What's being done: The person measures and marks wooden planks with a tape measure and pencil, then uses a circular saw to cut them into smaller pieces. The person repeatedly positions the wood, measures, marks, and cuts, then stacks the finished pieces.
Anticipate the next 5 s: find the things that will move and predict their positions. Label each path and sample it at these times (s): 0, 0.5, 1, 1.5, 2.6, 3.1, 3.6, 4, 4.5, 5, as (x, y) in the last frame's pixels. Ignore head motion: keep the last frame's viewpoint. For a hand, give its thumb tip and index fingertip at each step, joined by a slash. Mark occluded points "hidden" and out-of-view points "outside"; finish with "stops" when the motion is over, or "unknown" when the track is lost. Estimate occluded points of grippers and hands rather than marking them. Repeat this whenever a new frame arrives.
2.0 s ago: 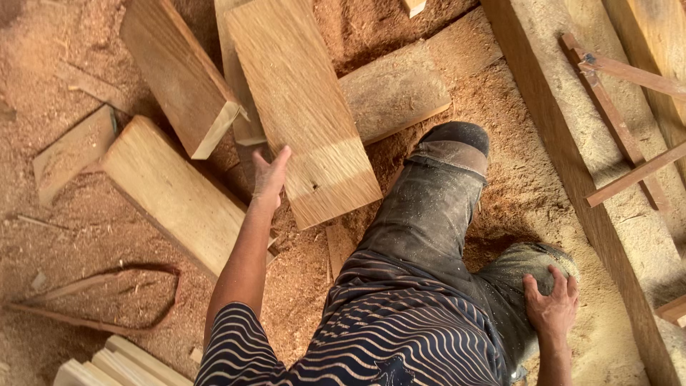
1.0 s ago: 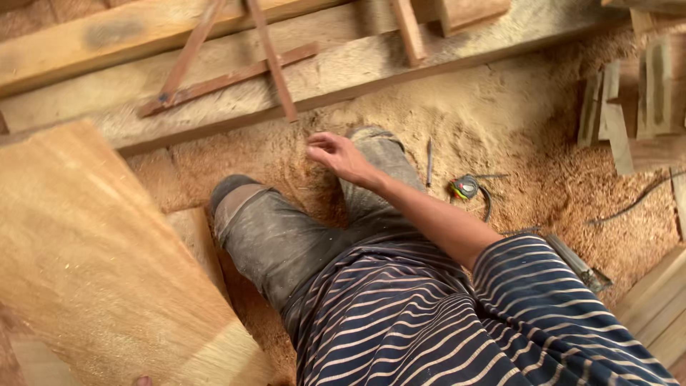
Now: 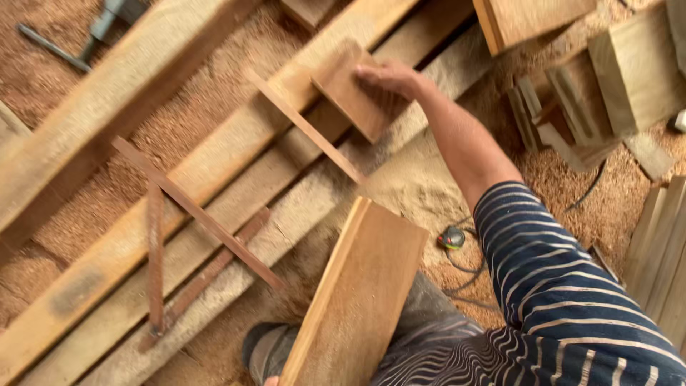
wide wooden plank with pale band and knot: (356, 300) (350, 302) (333, 333) (340, 337) (337, 339) (332, 342) (321, 322) (307, 190) (281, 174) (281, 174)
triangular wooden saw guide: (193, 241) (193, 241) (193, 241) (193, 241) (135, 267) outside outside stops
thin wooden support strip: (304, 127) (304, 127) (304, 127) (316, 138) (302, 175) stops
dark pencil: (421, 241) (421, 241) (421, 241) (421, 241) (421, 241) (421, 241) (421, 241) (421, 241) (404, 219) (373, 247)
left hand: outside/(279, 355) outside/(278, 352) outside/(275, 367) (333, 128)/(286, 123) (199, 264)/(183, 258) outside outside (208, 279)/(194, 287) (333, 279)/(315, 267) (375, 242)/(383, 247)
right hand: (357, 72)/(372, 72) outside/(378, 15) (386, 215)/(388, 202) (409, 231)/(414, 233) (405, 226)/(410, 227) (399, 221)/(410, 225) (385, 193)/(402, 200) (366, 111)/(385, 110) (402, 222)/(411, 226) (427, 237)/(437, 216)

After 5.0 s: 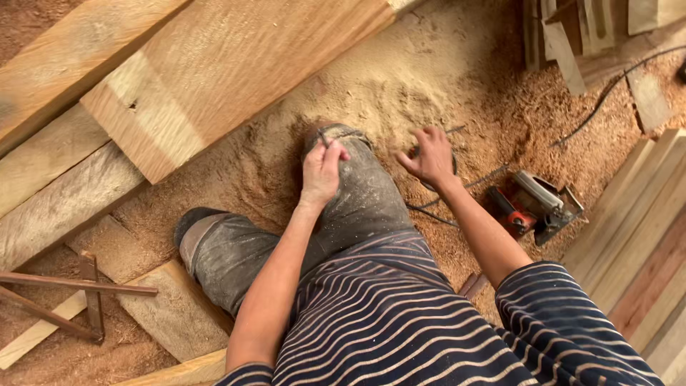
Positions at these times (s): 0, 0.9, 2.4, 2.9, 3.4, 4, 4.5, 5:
dark pencil: (325, 140) (276, 167) (166, 166) (171, 166) (174, 168) (204, 158) (247, 153) (214, 156)
black and yellow tape measure: (431, 163) (306, 162) hidden hidden (152, 57) (274, 133) (393, 127) (416, 134)
left hand: (338, 146)/(346, 154) (306, 165)/(298, 163) (188, 155)/(208, 168) (185, 154)/(206, 166) (184, 159)/(204, 167) (211, 153)/(224, 162) (256, 140)/(264, 159) (220, 149)/(239, 161)
right hand: (400, 155)/(414, 133) (301, 166)/(309, 154) unknown

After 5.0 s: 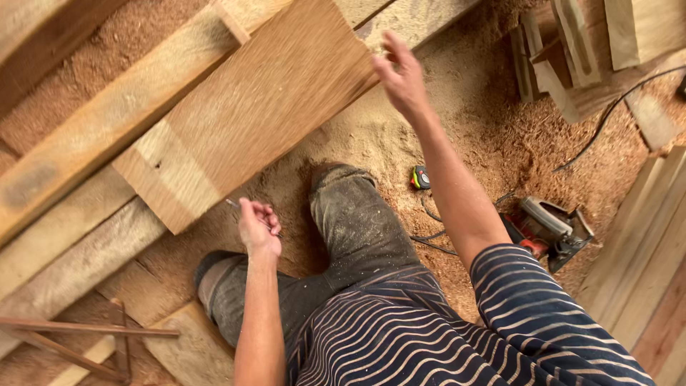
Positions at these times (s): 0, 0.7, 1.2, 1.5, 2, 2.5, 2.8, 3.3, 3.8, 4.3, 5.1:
wide wooden plank with pale band and knot: (249, 109) (252, 121) (261, 97) stops
triangular wooden saw guide: (86, 341) (86, 341) (86, 341) (57, 338) (55, 329) (208, 131) (311, 109) (302, 87) stops
dark pencil: (236, 206) (245, 230) (363, 149) (400, 153) (413, 163) stops
red and grey corded circular saw: (549, 233) (549, 233) (549, 233) (549, 233) (549, 233) (549, 233) (549, 233) (549, 233) (549, 233) (558, 226) (527, 124)
left hand: (240, 200)/(258, 209) (245, 211)/(253, 213) (235, 243)/(218, 235) (145, 298)/(111, 312) (98, 317)/(83, 323) (290, 180)/(260, 169) (363, 157)/(331, 122) (285, 159)/(254, 109) (288, 160)/(258, 103) (283, 135)/(256, 100) (262, 64)/(248, 71)
right hand: (376, 58)/(383, 31) (368, 84)/(372, 68) (365, 143)/(356, 142) (387, 126)/(400, 118) (394, 152)/(392, 145) (290, 180)/(276, 163) (374, 91)/(361, 96) (368, 73)/(357, 90) (430, 159)/(438, 160) (500, 218)/(516, 201) (533, 163)/(555, 133)

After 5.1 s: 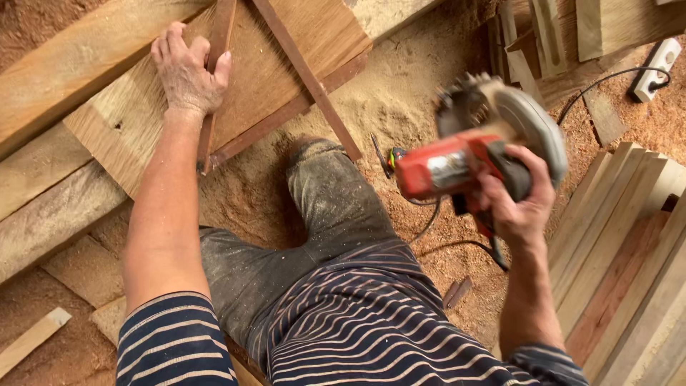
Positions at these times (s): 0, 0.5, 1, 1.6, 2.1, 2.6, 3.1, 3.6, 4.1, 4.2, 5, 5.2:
triangular wooden saw guide: (268, 80) (259, 79) (260, 82) (255, 85) (253, 83) (251, 83) (250, 82) (250, 82) (250, 81) (249, 81) (253, 80) (247, 65)
red and grey corded circular saw: (482, 148) (357, 99) (351, 105) (334, 88) (320, 75) (305, 60) (292, 45) (280, 34) (270, 26) (268, 24) (268, 15) outside
left hand: (223, 60)/(208, 65) (223, 68)/(211, 71) (225, 70)/(213, 72) (226, 74)/(213, 77) (227, 74)/(214, 79) (227, 74)/(213, 77) (225, 74)/(212, 79) (224, 73)/(210, 77) (225, 72)/(210, 76) (225, 72)/(210, 76) (229, 64)/(208, 73) (228, 57)/(205, 58)
right hand: (488, 179)/(509, 153) (365, 144)/(371, 112) (357, 157)/(363, 127) (346, 141)/(351, 109) (337, 126)/(340, 94) (327, 107)/(330, 75) (312, 90)/(316, 57) (301, 74)/(304, 39) (292, 57)/(293, 25) (291, 55)/(293, 25) (287, 40)/(283, 4) (281, 29)/outside

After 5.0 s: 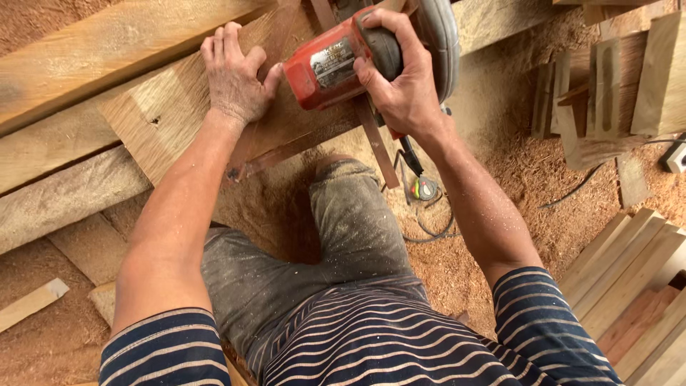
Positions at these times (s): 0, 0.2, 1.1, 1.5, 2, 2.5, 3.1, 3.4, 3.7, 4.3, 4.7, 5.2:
wide wooden plank with pale band and knot: (266, 86) (266, 86) (266, 86) (266, 86) (266, 86) (266, 86) (266, 86) (266, 86) (266, 86) (266, 86) (282, 65) (288, 87)
triangular wooden saw guide: (304, 86) (304, 71) (302, 68) (308, 70) (310, 59) (316, 63) (329, 90) (329, 90) (329, 90) (326, 77) (37, 134) (7, 224)
red and grey corded circular saw: (375, 51) (413, 1) hidden outside outside (605, 52) (638, 266) (555, 279) (519, 277) (576, 287) stops
left hand: (278, 62)/(254, 65) (280, 56)/(255, 51) (275, 44)/(255, 31) (279, 55)/(263, 38) (282, 47)/(266, 26) (297, 50)/(277, 37) (449, 257)/(443, 250) (442, 280)/(443, 274) (437, 272)/(435, 268) (394, 120)/(395, 132) (144, 185)/(148, 204) (138, 220)/(159, 220)
right hand: (358, 59)/(366, 24) (357, 48)/(367, 3) (345, 6)/outside outside outside (453, 15)/outside (549, 190)/(567, 172) (492, 250)/(497, 237) (459, 253)/(474, 240) (443, 76)/(442, 66) outside (417, 45)/(422, 64)

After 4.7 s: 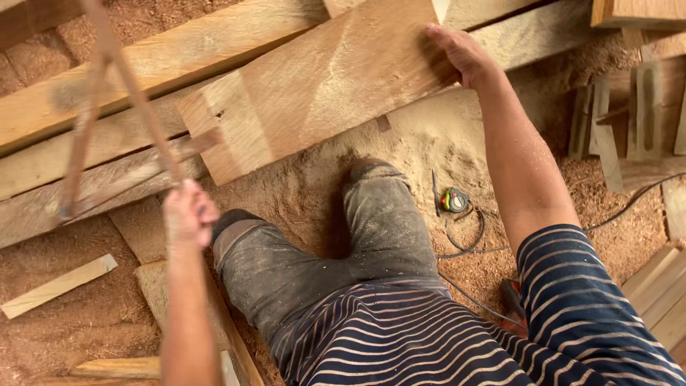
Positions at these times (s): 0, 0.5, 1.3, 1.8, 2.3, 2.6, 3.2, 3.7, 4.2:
wide wooden plank with pale band and knot: (322, 86) (325, 101) (227, 81) (346, 108) (325, 101) stops
triangular wooden saw guide: (123, 129) (85, 203) stops
dark pencil: (435, 193) (435, 193) hidden hidden (444, 189) (429, 188) (402, 202) (355, 201) (176, 194)
black and yellow tape measure: (454, 200) (454, 200) (454, 200) (454, 200) (454, 200) (454, 200) (465, 198) (390, 194) (424, 101)
left hand: (195, 179)/(196, 196) (185, 210)/(202, 213) (232, 68)/(224, 44) (349, 78)/(312, 46) (354, 87)/(332, 73) (415, 190)/(414, 181) (392, 195)/(394, 204) (376, 192)/(373, 192) (189, 178)/(191, 186)
right hand: (431, 29)/(432, 34) (443, 71)/(448, 89) (439, 183)/(432, 154) (490, 88)/(471, 80) (436, 193)/(444, 197) (427, 183)/(427, 182) (455, 201)/(459, 186) (375, 209)/(377, 168) (417, 99)/(424, 93)

